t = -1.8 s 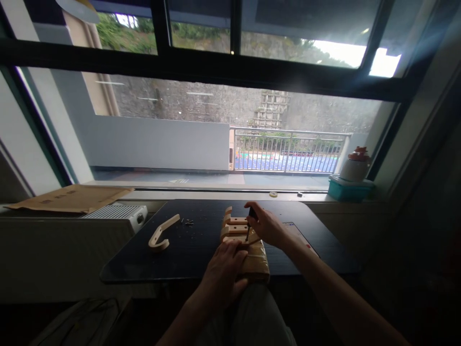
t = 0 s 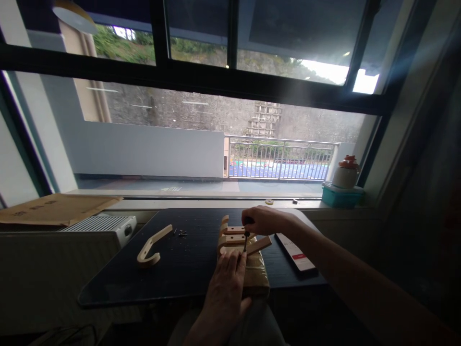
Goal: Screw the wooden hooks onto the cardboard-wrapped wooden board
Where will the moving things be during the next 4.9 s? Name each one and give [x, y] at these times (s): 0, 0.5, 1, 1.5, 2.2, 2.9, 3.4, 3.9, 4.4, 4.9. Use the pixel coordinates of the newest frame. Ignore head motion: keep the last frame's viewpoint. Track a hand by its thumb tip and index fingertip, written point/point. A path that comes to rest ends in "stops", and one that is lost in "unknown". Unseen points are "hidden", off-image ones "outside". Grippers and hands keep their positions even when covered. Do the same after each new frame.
left hand: [243, 298]/[246, 254] [245, 296]/[249, 254] [247, 297]/[248, 253] [245, 294]/[248, 254] [252, 294]/[250, 259] stops

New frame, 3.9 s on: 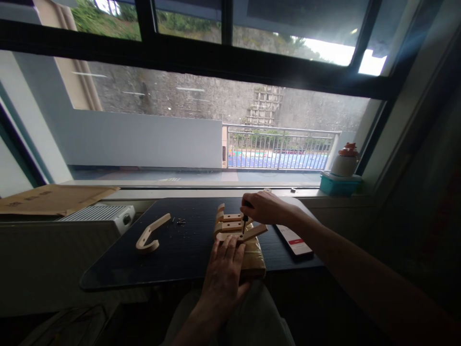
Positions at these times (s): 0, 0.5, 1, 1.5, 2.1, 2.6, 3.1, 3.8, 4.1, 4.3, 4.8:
right hand: [242, 209]/[246, 210] [241, 213]/[244, 214] [241, 212]/[244, 214] [242, 214]/[245, 218] [239, 210]/[244, 213] [247, 217]/[245, 220] [247, 222]/[245, 218] [237, 218]/[240, 216] [244, 218]/[244, 217] stops

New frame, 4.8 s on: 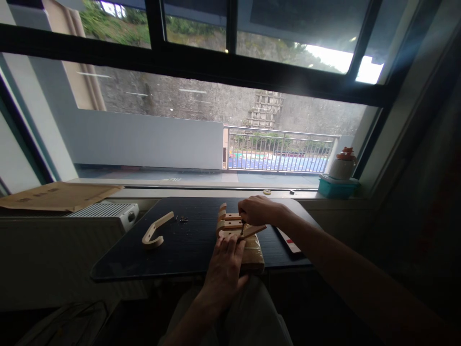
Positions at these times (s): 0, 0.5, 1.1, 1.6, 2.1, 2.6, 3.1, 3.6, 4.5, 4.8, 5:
left hand: [245, 271]/[247, 242] [244, 271]/[247, 240] [246, 271]/[247, 241] [245, 271]/[246, 241] [244, 272]/[247, 241] [245, 271]/[248, 241] [245, 271]/[247, 241] [247, 270]/[248, 240] [244, 275]/[246, 240] [253, 267]/[245, 240] [250, 261]/[244, 240]
right hand: [243, 217]/[242, 217] [240, 213]/[241, 213] [246, 218]/[244, 217] [245, 218]/[246, 214] [240, 215]/[244, 214] [247, 218]/[244, 217] [243, 216]/[247, 215] [248, 218]/[245, 218] [243, 213]/[245, 218] [249, 212]/[253, 215] [251, 212]/[251, 216]

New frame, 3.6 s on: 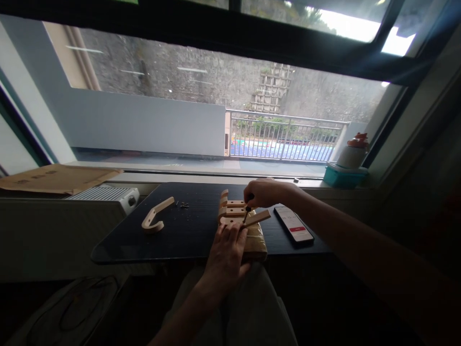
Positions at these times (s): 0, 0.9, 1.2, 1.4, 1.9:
left hand: [248, 258]/[250, 228] [245, 262]/[248, 228] [254, 256]/[246, 228] [252, 249]/[246, 228] [242, 244]/[246, 229]

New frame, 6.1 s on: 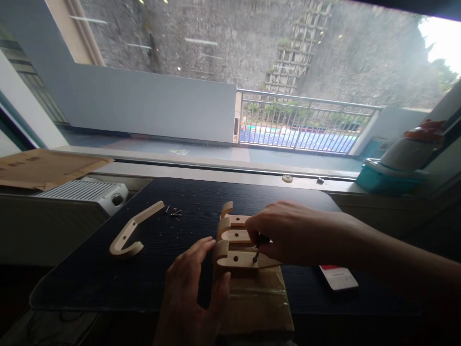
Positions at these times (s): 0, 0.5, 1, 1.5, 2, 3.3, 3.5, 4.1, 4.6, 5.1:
left hand: [223, 275]/[214, 247] [220, 266]/[216, 242] [218, 271]/[211, 245] [263, 311]/[260, 276] [270, 326]/[260, 277] [272, 333]/[260, 277] [271, 329]/[260, 276] [273, 334]/[261, 279] [271, 332]/[260, 279] [255, 327]/[251, 285]
right hand: [270, 246]/[269, 252] [270, 243]/[267, 250] [272, 246]/[269, 252] [268, 248]/[265, 257] [270, 241]/[263, 241] [256, 233]/[269, 240] [256, 232]/[267, 235] [260, 229]/[270, 238] [268, 237]/[270, 243] [261, 225]/[273, 235]

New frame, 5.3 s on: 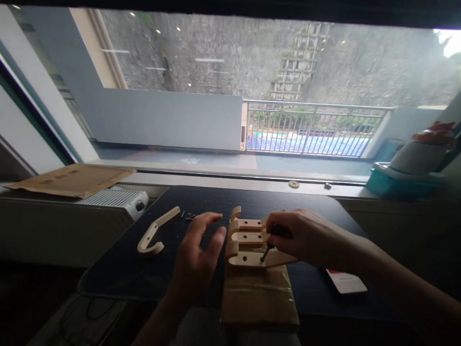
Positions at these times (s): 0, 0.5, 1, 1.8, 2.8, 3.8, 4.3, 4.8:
small black-handled screwdriver: [269, 245] [268, 247] [263, 259] hidden [272, 247] [274, 251] [279, 253] [272, 248]
cardboard-wrapped board with wooden hooks: [259, 269] [265, 281] [263, 284] [268, 290] [247, 256] stops
left hand: [225, 232]/[225, 219] [217, 221]/[222, 222] [247, 238]/[246, 238] [258, 242]/[257, 233] [243, 227]/[244, 207] [256, 242]/[253, 216] [256, 243]/[254, 217] [254, 240]/[252, 217]
right hand: [271, 236]/[273, 240] [266, 243]/[262, 244] [268, 250]/[262, 253] [282, 267]/[276, 275] [283, 263]/[273, 251] [287, 267]/[276, 263] [281, 261]/[270, 251] [286, 268]/[267, 247]

